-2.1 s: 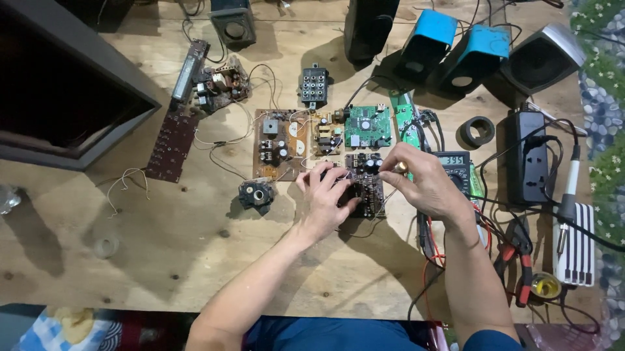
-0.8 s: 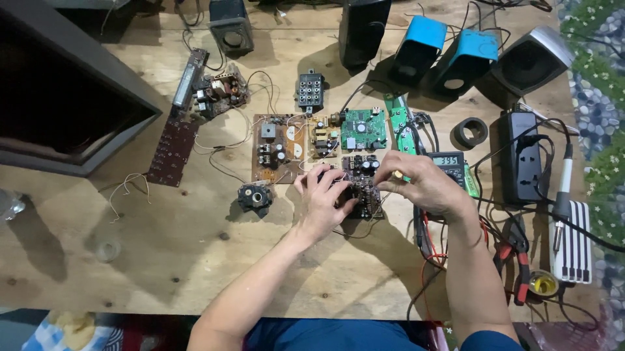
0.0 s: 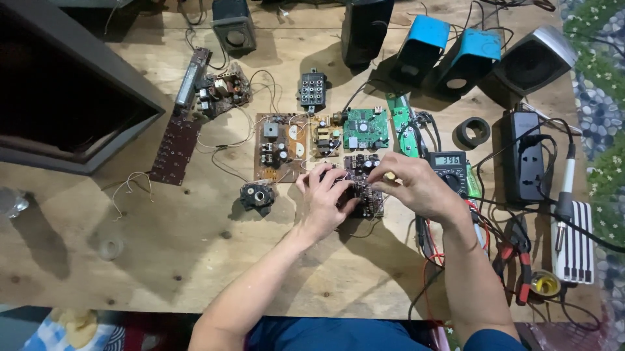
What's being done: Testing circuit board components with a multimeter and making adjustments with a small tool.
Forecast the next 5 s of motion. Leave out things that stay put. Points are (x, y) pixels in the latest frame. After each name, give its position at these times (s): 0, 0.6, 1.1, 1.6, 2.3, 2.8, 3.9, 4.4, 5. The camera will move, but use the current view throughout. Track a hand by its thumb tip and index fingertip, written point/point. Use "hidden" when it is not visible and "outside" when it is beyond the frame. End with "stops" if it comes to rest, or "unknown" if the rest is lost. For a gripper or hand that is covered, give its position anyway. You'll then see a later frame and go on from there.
small brass-capped screwdriver: (387, 176) (393, 164) (392, 161) (388, 165) (385, 178) (389, 175) (390, 170) (391, 166) (384, 172)
right hand: (371, 184)/(367, 181) (377, 169)/(377, 162) (375, 167)/(375, 161) (372, 170)/(372, 163) (372, 186)/(366, 183) (372, 184)/(368, 180) (376, 178)/(371, 172) (377, 176)/(375, 168) (373, 181)/(370, 173)

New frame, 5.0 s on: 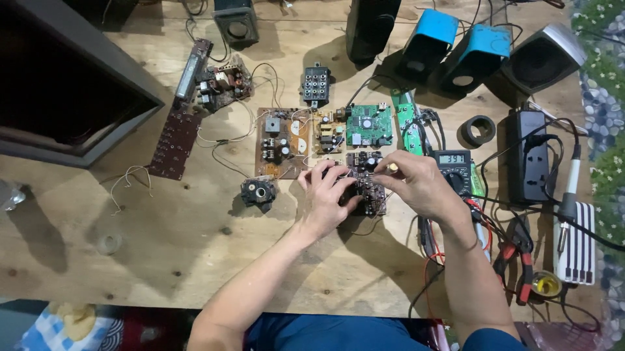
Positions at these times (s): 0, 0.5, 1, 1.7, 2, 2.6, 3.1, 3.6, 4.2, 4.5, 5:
right hand: (377, 179)/(374, 170) (383, 168)/(381, 159) (382, 175)/(378, 165) (383, 178)/(378, 170) (381, 177)/(378, 169) (371, 175)/(377, 170) (379, 176)/(379, 166) (379, 174)/(379, 166) (381, 177)/(380, 168) (378, 179)/(378, 169) (380, 182)/(377, 175)

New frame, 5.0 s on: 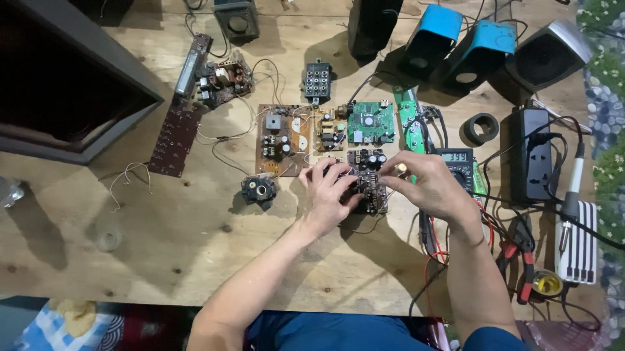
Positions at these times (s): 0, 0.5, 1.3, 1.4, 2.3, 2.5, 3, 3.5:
right hand: (382, 180)/(378, 173) (378, 187)/(373, 178) (383, 183)/(376, 173) (383, 188)/(375, 178) (379, 190)/(377, 182) (378, 183)/(375, 176) (381, 179)/(378, 166) (490, 152)/(502, 152)

